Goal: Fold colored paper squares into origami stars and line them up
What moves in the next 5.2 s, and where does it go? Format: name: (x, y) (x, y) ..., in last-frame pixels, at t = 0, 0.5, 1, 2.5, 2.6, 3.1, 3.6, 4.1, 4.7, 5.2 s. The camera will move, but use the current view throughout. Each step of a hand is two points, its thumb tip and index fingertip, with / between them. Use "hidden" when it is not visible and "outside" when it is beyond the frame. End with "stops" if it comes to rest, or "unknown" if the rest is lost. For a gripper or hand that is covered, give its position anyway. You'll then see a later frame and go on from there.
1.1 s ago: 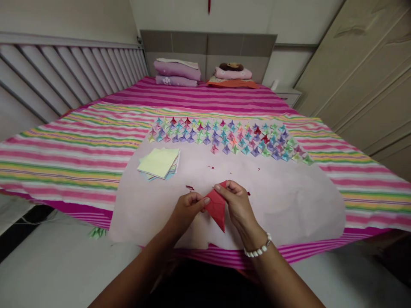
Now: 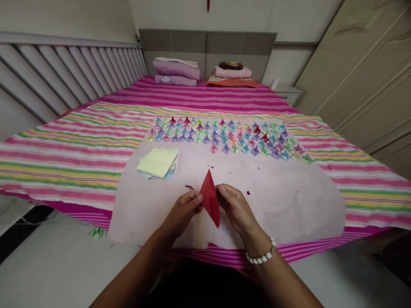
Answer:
red origami paper: (210, 198) (212, 201) (214, 200) (207, 204) (207, 203) (208, 190) (212, 185) (206, 186) (204, 190) (204, 190)
left hand: (205, 195)/(204, 203) (206, 197)/(204, 205) (206, 196)/(204, 205) (199, 202)/(207, 189) (200, 200)/(208, 190) (203, 189)/(208, 190) (204, 188)/(210, 190) (209, 191)/(210, 191) (205, 187)/(207, 189) (210, 195)/(210, 190)
right hand: (218, 186)/(213, 196) (216, 189)/(214, 195) (215, 194)/(214, 192) (215, 196)/(208, 192) (216, 196)/(210, 192) (217, 192)/(213, 184) (214, 190)/(215, 192) (208, 196)/(207, 193) (202, 203)/(204, 203) (214, 187)/(215, 191)

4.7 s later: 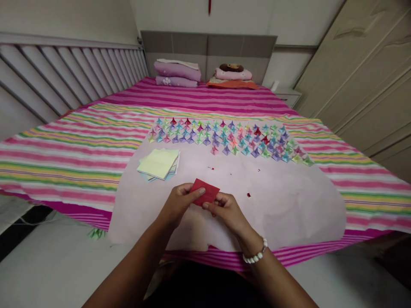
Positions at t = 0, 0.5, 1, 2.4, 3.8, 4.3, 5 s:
left hand: (205, 188)/(207, 190) (210, 197)/(211, 191) (198, 182)/(208, 189) (203, 186)/(210, 191) (201, 187)/(200, 197) (206, 196)/(199, 176) (202, 194)/(203, 179)
right hand: (203, 204)/(204, 205) (215, 189)/(216, 193) (213, 190)/(215, 193) (216, 192)/(216, 182) (219, 193)/(212, 182) (215, 192)/(216, 180) (214, 194)/(215, 184)

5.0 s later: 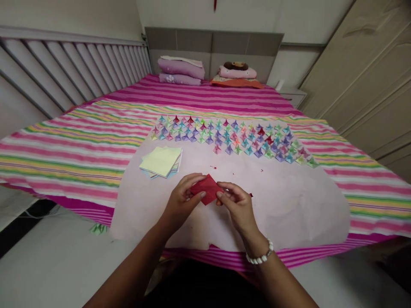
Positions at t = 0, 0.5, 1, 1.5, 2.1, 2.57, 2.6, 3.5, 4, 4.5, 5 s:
red origami paper: (207, 188) (208, 190) (207, 189) (207, 190) (207, 191) (208, 193) (208, 193) (204, 194) (209, 195) (212, 200) (212, 195)
left hand: (205, 193)/(206, 177) (201, 192)/(204, 188) (201, 195)/(203, 196) (207, 199)/(210, 192) (207, 197)/(208, 191) (207, 199)/(208, 187) (207, 198)/(209, 188) (197, 184)/(203, 184) (205, 192)/(209, 190) (206, 196)/(209, 192) (205, 193)/(206, 186)
right hand: (217, 193)/(217, 183) (218, 193)/(217, 185) (219, 194)/(218, 193) (218, 193)/(217, 189) (214, 195)/(215, 179) (211, 197)/(213, 181) (211, 197)/(213, 182) (215, 192)/(213, 195) (219, 187)/(212, 198) (215, 191)/(215, 200) (211, 198)/(211, 196)

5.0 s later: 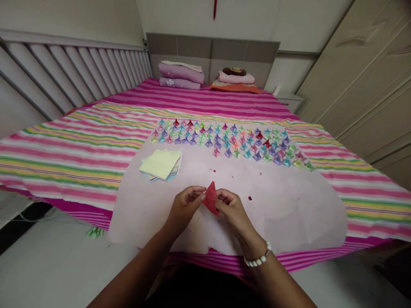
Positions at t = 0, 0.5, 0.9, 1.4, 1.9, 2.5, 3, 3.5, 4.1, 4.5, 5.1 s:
left hand: (205, 196)/(205, 190) (211, 199)/(207, 188) (207, 198)/(210, 190) (204, 206)/(218, 200) (206, 196)/(208, 192) (206, 197)/(211, 190) (209, 199)/(211, 195) (206, 194)/(200, 178) (210, 202)/(209, 190) (210, 199)/(212, 193) (209, 204)/(209, 186)
right hand: (211, 201)/(211, 200) (214, 198)/(211, 200) (217, 197)/(216, 194) (218, 194)/(217, 193) (210, 199)/(211, 196) (209, 197)/(213, 200) (212, 199)/(211, 200) (211, 195)/(212, 201) (212, 197)/(214, 198) (212, 197)/(217, 196) (213, 195)/(215, 187)

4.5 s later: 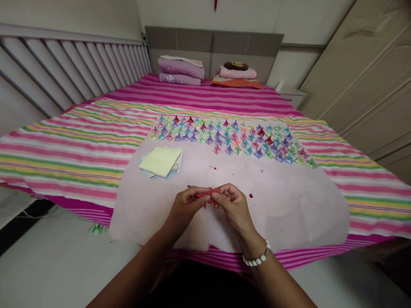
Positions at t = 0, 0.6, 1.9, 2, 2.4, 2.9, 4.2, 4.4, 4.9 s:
left hand: (211, 197)/(212, 191) (210, 201)/(209, 184) (208, 196)/(207, 193) (209, 196)/(209, 194) (203, 188)/(205, 191) (208, 191)/(208, 185) (210, 198)/(211, 193) stops
right hand: (212, 194)/(217, 193) (213, 192)/(215, 185) (210, 196)/(211, 189) (210, 195)/(212, 193) (214, 192)/(210, 193) (215, 190)/(212, 195) (211, 196)/(209, 195) (213, 194)/(213, 193) (215, 190)/(212, 190)

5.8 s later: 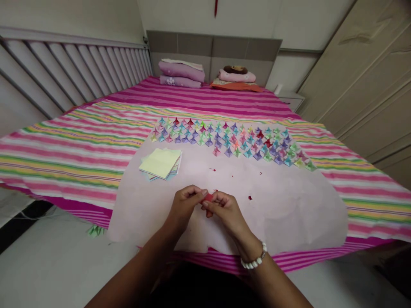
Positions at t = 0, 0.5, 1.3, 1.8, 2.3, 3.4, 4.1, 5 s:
left hand: (207, 190)/(205, 200) (210, 194)/(208, 194) (208, 201)/(204, 199) (203, 198)/(204, 200) (210, 201)/(198, 200) (207, 201)/(208, 192) (207, 201)/(208, 201) (206, 188)/(207, 192)
right hand: (202, 203)/(208, 206) (208, 199)/(212, 193) (207, 200)/(209, 195) (210, 202)/(210, 199) (209, 198)/(212, 190) (211, 196)/(218, 186) (208, 198)/(208, 199) (215, 188)/(217, 185)

